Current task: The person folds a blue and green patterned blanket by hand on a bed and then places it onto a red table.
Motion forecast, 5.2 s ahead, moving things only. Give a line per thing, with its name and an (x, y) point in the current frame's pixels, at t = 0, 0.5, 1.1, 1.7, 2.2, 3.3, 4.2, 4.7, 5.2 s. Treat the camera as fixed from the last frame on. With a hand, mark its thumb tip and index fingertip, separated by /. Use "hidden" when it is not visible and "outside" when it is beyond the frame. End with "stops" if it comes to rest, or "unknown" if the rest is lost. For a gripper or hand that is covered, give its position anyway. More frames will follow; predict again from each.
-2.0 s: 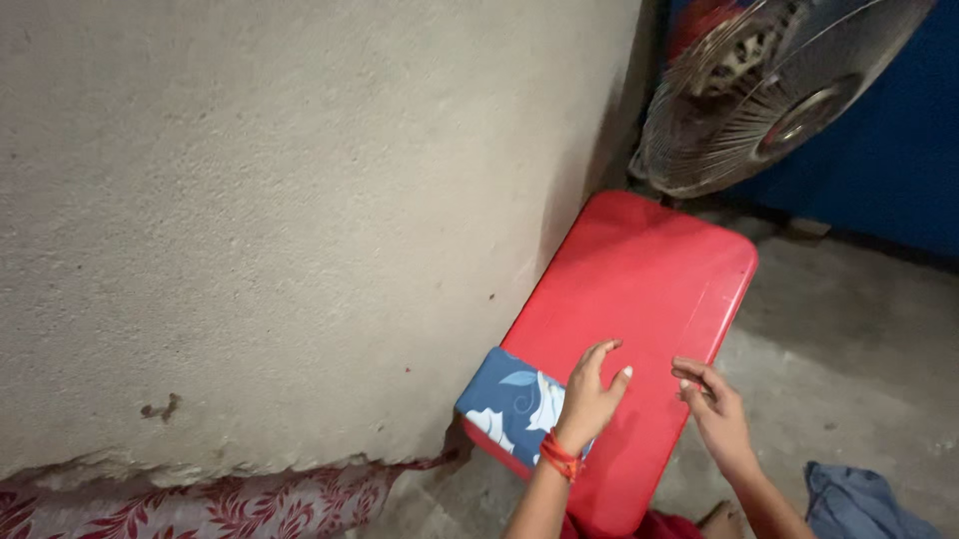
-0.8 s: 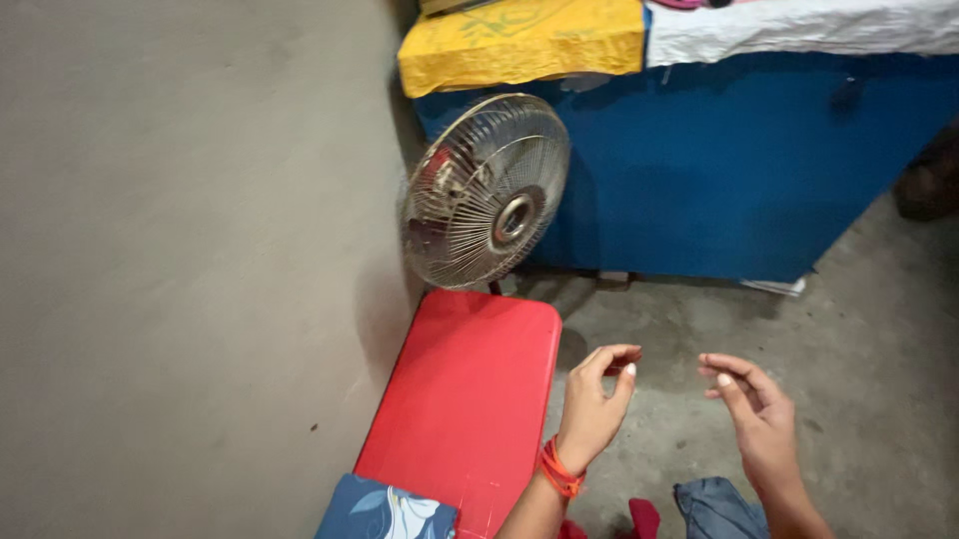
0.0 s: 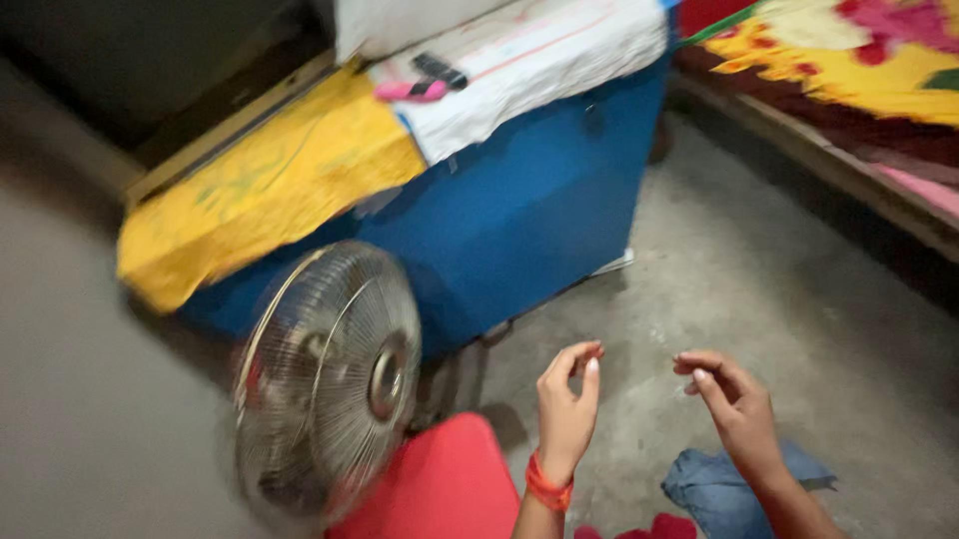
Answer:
left hand: (591, 360)/(595, 346) (646, 306)/(654, 293) (762, 231)/(771, 220) (801, 207)/(818, 205) (783, 246)/(798, 249) (934, 515)/(948, 532) outside outside outside
right hand: (699, 371)/(682, 358) (741, 337)/(725, 325) (854, 266)/(839, 256) (894, 298)/(889, 286) (848, 369)/(850, 357) outside outside outside outside

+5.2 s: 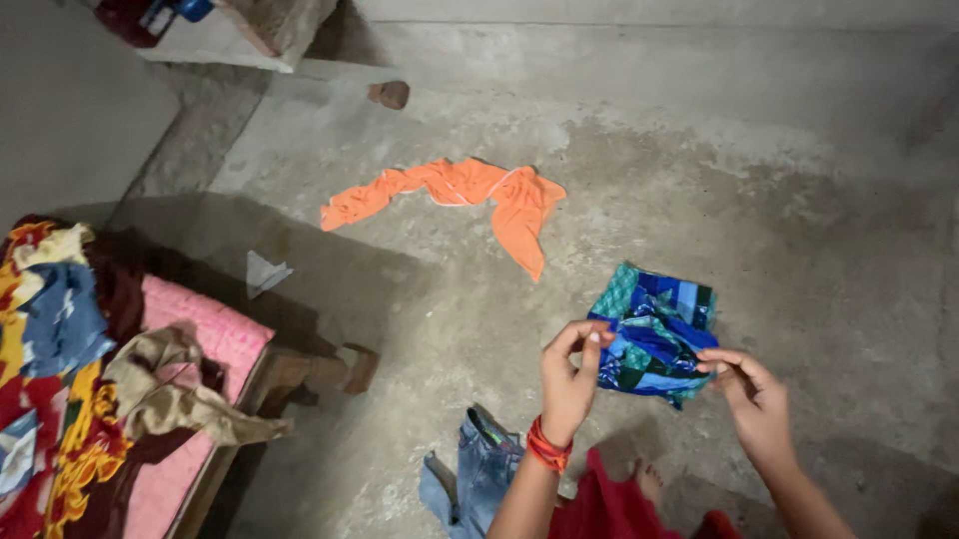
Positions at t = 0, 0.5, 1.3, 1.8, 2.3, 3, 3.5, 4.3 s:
blue and green patterned blanket: (653, 334) (653, 334) (653, 334) (658, 333) (661, 329) (642, 306) (638, 296) (501, 279)
left hand: (595, 331)/(606, 328) (600, 318)/(609, 315) (626, 362)/(621, 353) (629, 378)/(621, 368) (638, 384)/(627, 370) (646, 369)/(642, 351) (633, 303)/(637, 284) (463, 278)/(479, 244)
right hand: (723, 369)/(707, 356) (729, 351)/(717, 345) (669, 368)/(671, 356) (659, 379)/(675, 350) (660, 365)/(667, 356) (645, 348)/(651, 331) (609, 340)/(620, 320) (569, 337)/(575, 263)

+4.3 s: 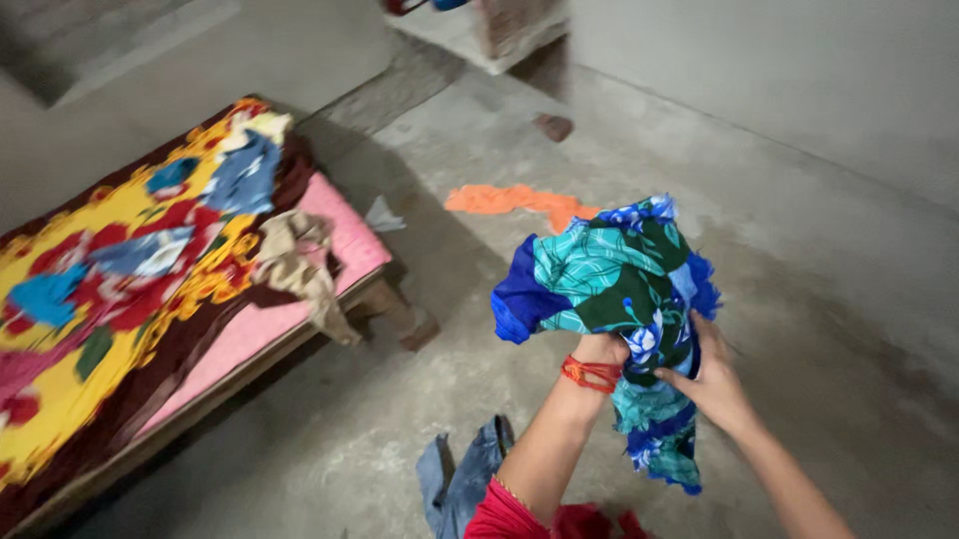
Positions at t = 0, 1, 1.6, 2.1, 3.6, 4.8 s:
blue and green patterned blanket: (622, 296) (394, 290) (299, 287) (171, 308) outside (110, 407)
left hand: (604, 274)/(629, 255) (318, 293)/(329, 277) (240, 346)/(255, 325) (123, 363)/(122, 356) outside (141, 387)/(135, 360)
right hand: (660, 372)/(698, 313) (459, 254)/(447, 243) (323, 234)/(309, 225) (178, 251)/(161, 244) outside (179, 357)/(180, 340)

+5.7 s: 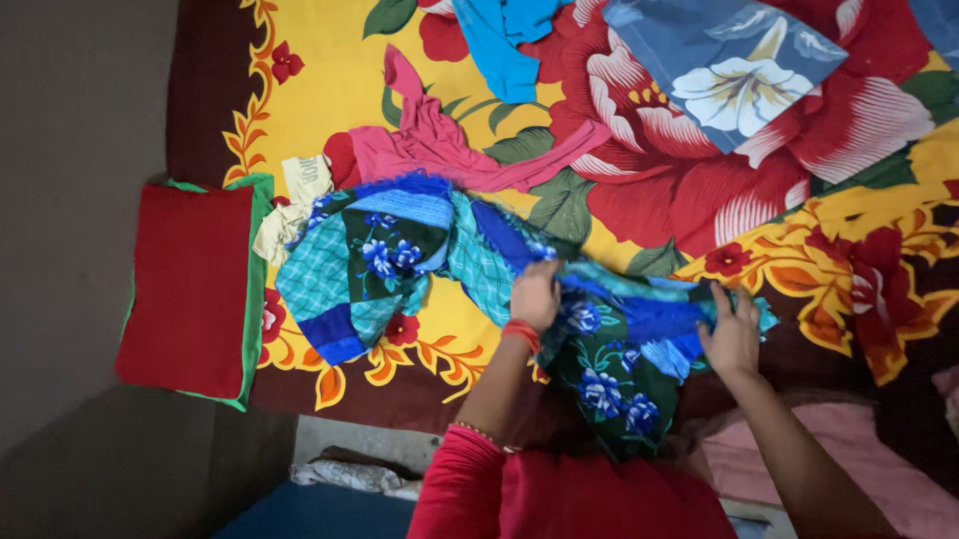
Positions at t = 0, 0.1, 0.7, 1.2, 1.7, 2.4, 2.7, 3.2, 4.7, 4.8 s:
blue and green patterned blanket: (502, 269) (499, 270) (513, 282) (526, 289) (524, 286) (528, 279) (522, 268) (580, 213) (584, 258) (583, 263)
left hand: (556, 281)/(561, 261) (557, 262)/(561, 241) (587, 322)/(589, 286) (610, 374)/(615, 338) (570, 369)/(537, 340) (544, 342)/(538, 328) (545, 317)/(535, 307) (673, 280)/(658, 268) (593, 328)/(578, 322) (597, 346)/(585, 341)
right hand: (699, 326)/(714, 285) (697, 319)/(713, 280) (746, 302)/(759, 289) (719, 309)/(728, 313) (718, 336)/(737, 334) (687, 350)/(691, 338) (703, 281)/(707, 265) (854, 178)/(863, 153) (882, 347)/(901, 336) (855, 370)/(879, 344)

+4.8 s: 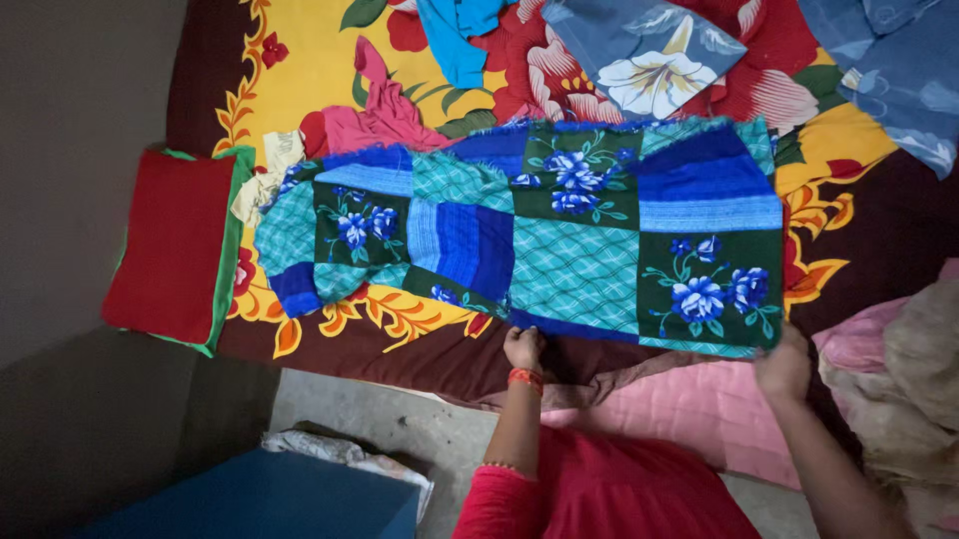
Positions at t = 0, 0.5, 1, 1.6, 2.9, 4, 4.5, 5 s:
blue and green patterned blanket: (524, 235) (532, 233) (514, 230) (491, 228) (496, 217) (411, 231) stops
left hand: (536, 314)/(527, 310) (497, 312)/(501, 309) (398, 302)/(405, 301) (368, 286)/(381, 290) (473, 288)/(491, 261) (317, 315)/(323, 315) (302, 307)/(300, 305) (284, 291)/(279, 293)
right hand: (761, 339)/(782, 315) (648, 334)/(650, 305) (490, 321)/(484, 299) (484, 297)/(477, 285) (500, 251)/(500, 241) (348, 297)/(336, 274) (396, 325)/(389, 312) (363, 285)/(363, 268)

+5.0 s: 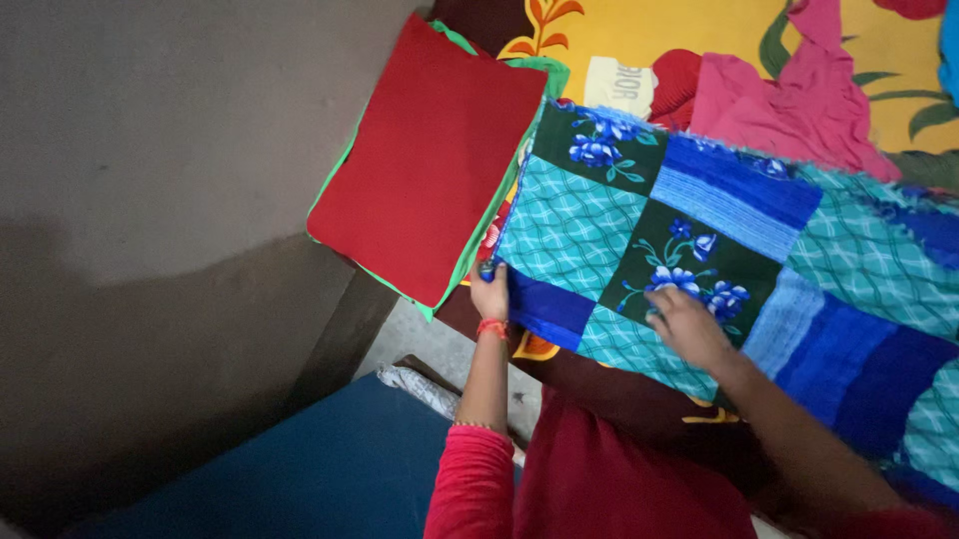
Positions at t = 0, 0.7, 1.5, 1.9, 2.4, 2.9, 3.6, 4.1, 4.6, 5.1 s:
blue and green patterned blanket: (742, 277) (695, 274) (693, 266) (705, 249) (726, 266) (768, 290) (842, 329) (892, 342) (892, 329) (922, 333)
left hand: (502, 265)/(486, 261) (554, 233)/(524, 224) (539, 214)/(520, 208) (523, 260)/(505, 252) (535, 266)/(518, 241) (619, 290)/(598, 255) (712, 369)/(703, 325) (838, 315)/(845, 282) (855, 256)/(872, 240) (899, 295)/(936, 250)
right hand: (649, 318)/(648, 292) (655, 167)/(666, 122) (647, 157)/(654, 132) (611, 261)/(606, 225) (671, 238)/(690, 198) (818, 305)/(852, 273) (866, 439)/(896, 406) outside outside outside

